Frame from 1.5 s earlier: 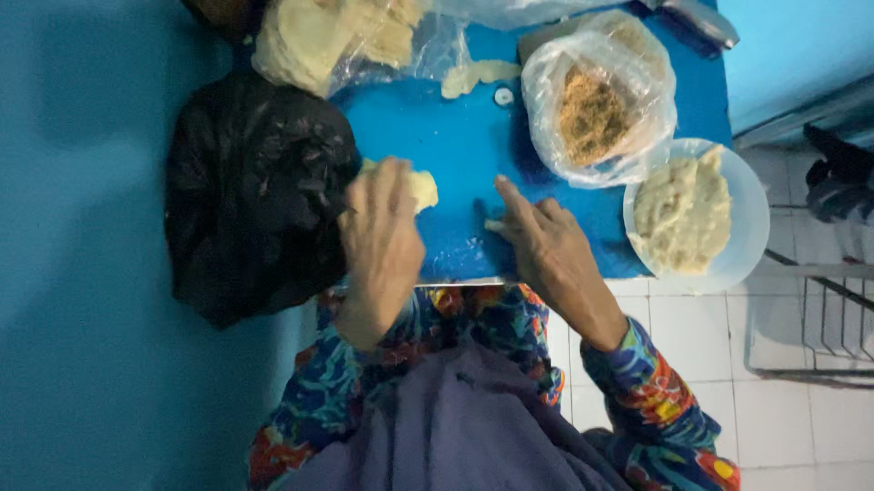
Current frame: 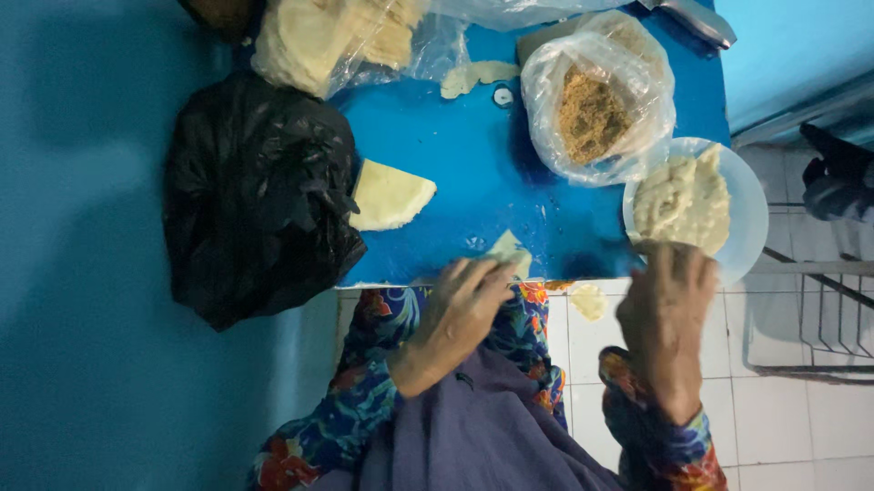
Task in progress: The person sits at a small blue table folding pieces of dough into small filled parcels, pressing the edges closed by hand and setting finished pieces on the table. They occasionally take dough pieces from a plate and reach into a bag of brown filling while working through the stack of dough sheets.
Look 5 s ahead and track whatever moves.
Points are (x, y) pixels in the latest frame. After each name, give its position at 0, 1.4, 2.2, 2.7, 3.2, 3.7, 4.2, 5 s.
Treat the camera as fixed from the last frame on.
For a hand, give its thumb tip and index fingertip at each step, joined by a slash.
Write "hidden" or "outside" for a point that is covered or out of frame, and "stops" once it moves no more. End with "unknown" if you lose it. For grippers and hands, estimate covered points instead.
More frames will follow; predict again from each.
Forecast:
left hand: (513, 297)/(518, 260) (505, 290)/(504, 263) (503, 288)/(502, 264) (501, 285)/(496, 269) (485, 262)/(474, 245) (485, 262)/(475, 252) (486, 258)/(481, 255) (492, 268)/(499, 255)
right hand: (637, 275)/(641, 244) (527, 265)/(514, 224) (539, 254)/(520, 213) (598, 137)/(602, 93) (572, 119)/(584, 69) (512, 254)/(515, 234) (538, 255)/(543, 227) (522, 281)/(514, 228)

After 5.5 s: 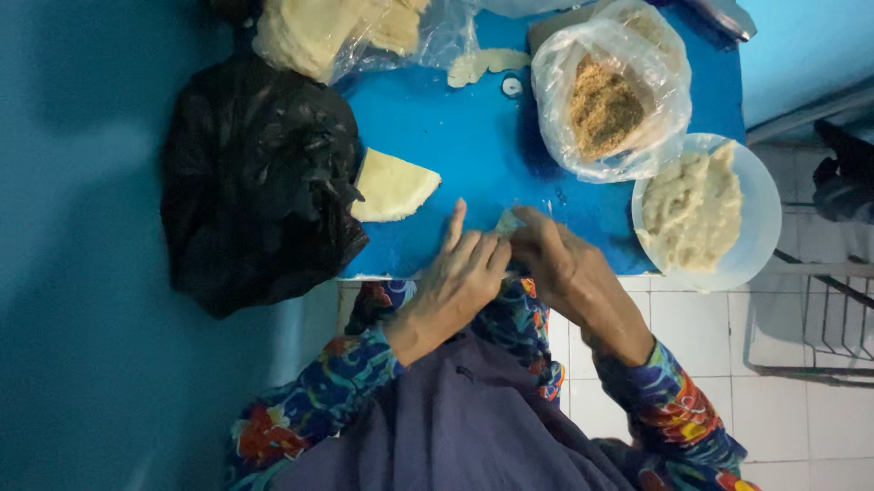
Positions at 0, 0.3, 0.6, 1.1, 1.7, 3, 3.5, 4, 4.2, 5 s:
thin dough wrapper: (508, 229) (505, 235) (504, 225) (507, 222) (500, 210) hidden hidden hidden hidden hidden
thin dough wrapper: hidden hidden hidden hidden hidden hidden (384, 177) (435, 176) (569, 144) (503, 248)
left hand: (500, 263)/(501, 245) (498, 234)/(497, 234) (489, 248)/(495, 239) (491, 249)/(496, 238) (425, 204)/(409, 155) (380, 179)/(370, 154) (398, 198)/(376, 155) (387, 197)/(392, 165) (399, 200)/(389, 166) (486, 277)/(487, 267)
right hand: (521, 255)/(520, 210) (520, 243)/(515, 189) (530, 256)/(517, 203) (527, 246)/(515, 207) (553, 253)/(521, 188) (546, 128)/(583, 50) (406, 202)/(399, 123) (458, 163)/(470, 98) (577, 164)/(620, 104) (632, 264)/(635, 218)

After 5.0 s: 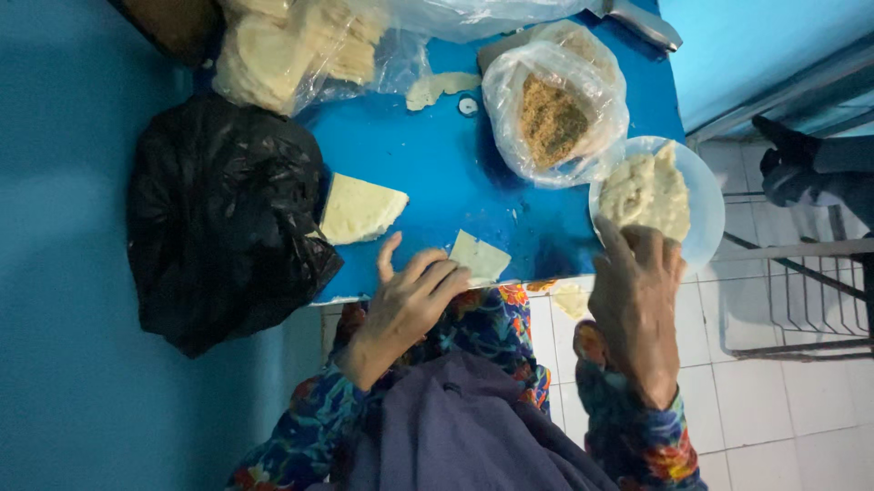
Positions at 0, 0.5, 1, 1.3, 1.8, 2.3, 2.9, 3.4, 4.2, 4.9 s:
left hand: (465, 289)/(464, 279) (452, 301)/(451, 282) (452, 296)/(446, 293) (453, 292)/(445, 285) (453, 291)/(444, 288) (455, 291)/(446, 291) (450, 279)/(440, 281) (462, 298)/(452, 276) (461, 295)/(460, 283) (451, 284)/(455, 274)
right hand: (601, 263)/(598, 219) (617, 263)/(608, 246) (492, 266)/(459, 227) (537, 209)/(511, 183) (536, 107)/(542, 76) (483, 299)/(456, 268) (499, 304)/(478, 271) (504, 298)/(480, 283) (494, 291)/(469, 249) (489, 282)/(469, 229)

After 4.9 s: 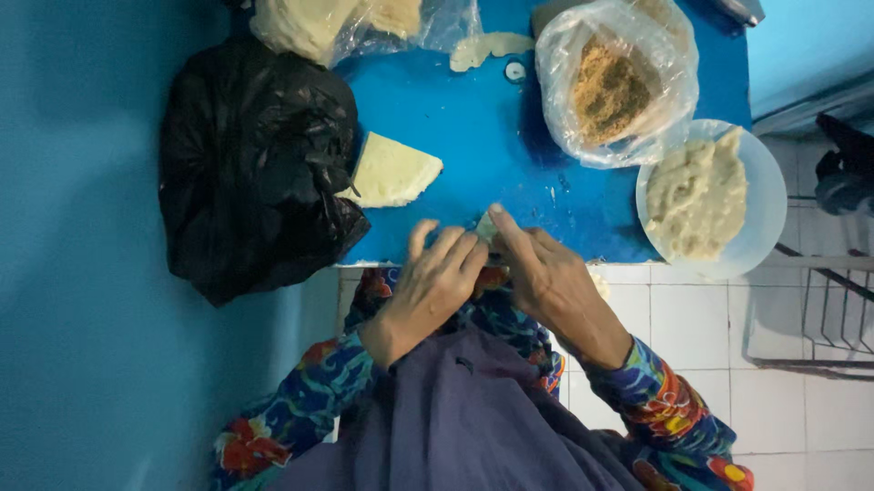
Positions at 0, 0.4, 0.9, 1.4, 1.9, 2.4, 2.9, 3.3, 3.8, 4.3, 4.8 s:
thin dough wrapper: (488, 232) (490, 234) (494, 233) (491, 227) (494, 213) (492, 111) stops
thin dough wrapper: hidden hidden hidden hidden hidden (383, 167) (383, 168) (403, 159) (472, 198) (482, 204) (490, 207)
left hand: (473, 260)/(478, 250) (482, 232)/(478, 233) (482, 249)/(480, 241) (494, 257)/(486, 205) (412, 204)/(398, 174) (391, 196)/(372, 170) (382, 186)/(369, 164) (373, 191)/(366, 166) (476, 218)/(484, 211) (485, 230)/(474, 204) (491, 233)/(483, 214)
right hand: (513, 262)/(499, 204) (506, 249)/(501, 170) (515, 254)/(506, 200) (511, 268)/(505, 214) (514, 221)/(507, 167) (405, 198)/(390, 133) (400, 194)/(387, 131) (422, 157)/(427, 93) (488, 234)/(518, 167) (502, 236)/(528, 174) (508, 228)/(531, 177)

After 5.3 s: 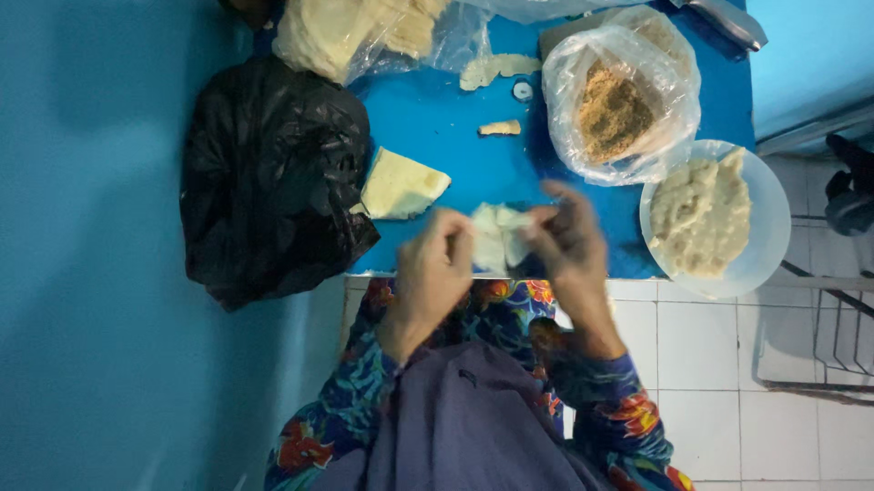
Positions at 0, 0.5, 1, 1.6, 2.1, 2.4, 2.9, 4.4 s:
thin dough wrapper: (507, 235) (518, 244) (515, 251) (510, 256) (522, 255) (521, 255) (505, 256) (514, 243)
torn dough scrap: (485, 241) (428, 215) stops
left hand: (468, 229)/(462, 225) (494, 290)/(505, 268) (495, 283)/(492, 272) (494, 287)/(492, 274) (498, 289)/(495, 276) (496, 285)/(493, 269) (496, 282)/(492, 274) (496, 261)/(503, 253)
right hand: (526, 227)/(549, 180) (540, 283)/(551, 231) (667, 287)/(658, 255) (548, 266)/(516, 226) (627, 197)/(603, 161) (591, 113)/(609, 80) (516, 252)/(519, 237) (523, 262)/(527, 209)

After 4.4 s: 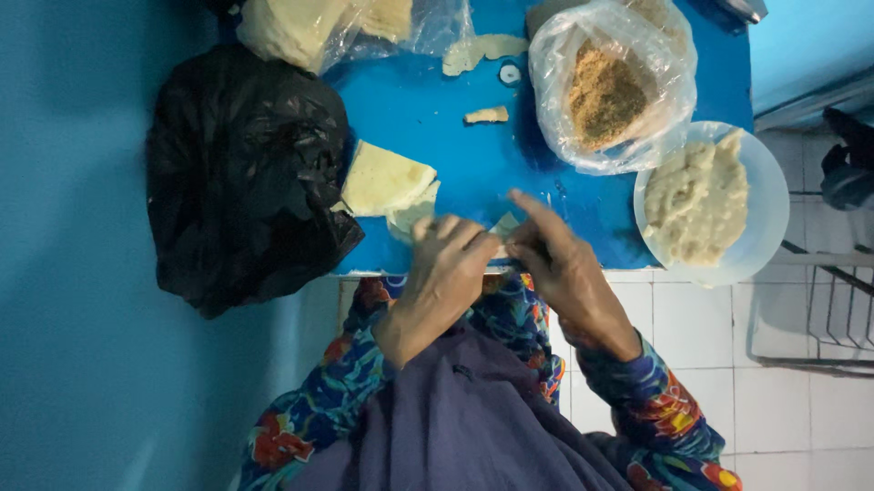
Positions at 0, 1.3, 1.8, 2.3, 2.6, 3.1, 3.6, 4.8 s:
thin dough wrapper: (505, 235) (505, 231) (493, 210) (481, 134) stops
thin dough wrapper: hidden hidden hidden (377, 181) (389, 152) (491, 226) (507, 226) (508, 238)
left hand: (488, 253)/(494, 244) (489, 264)/(494, 245) (473, 249)/(451, 204) (435, 256)/(418, 222) (431, 240)/(414, 195) (484, 281)/(503, 258) (491, 275)/(501, 249) (480, 274)/(491, 257)
right hand: (516, 253)/(519, 198) (529, 267)/(513, 219) (513, 224)/(503, 163) (407, 208)/(378, 135) (412, 162)/(415, 94) (526, 252)/(514, 188) (583, 191)/(616, 135) (553, 254)/(508, 222)

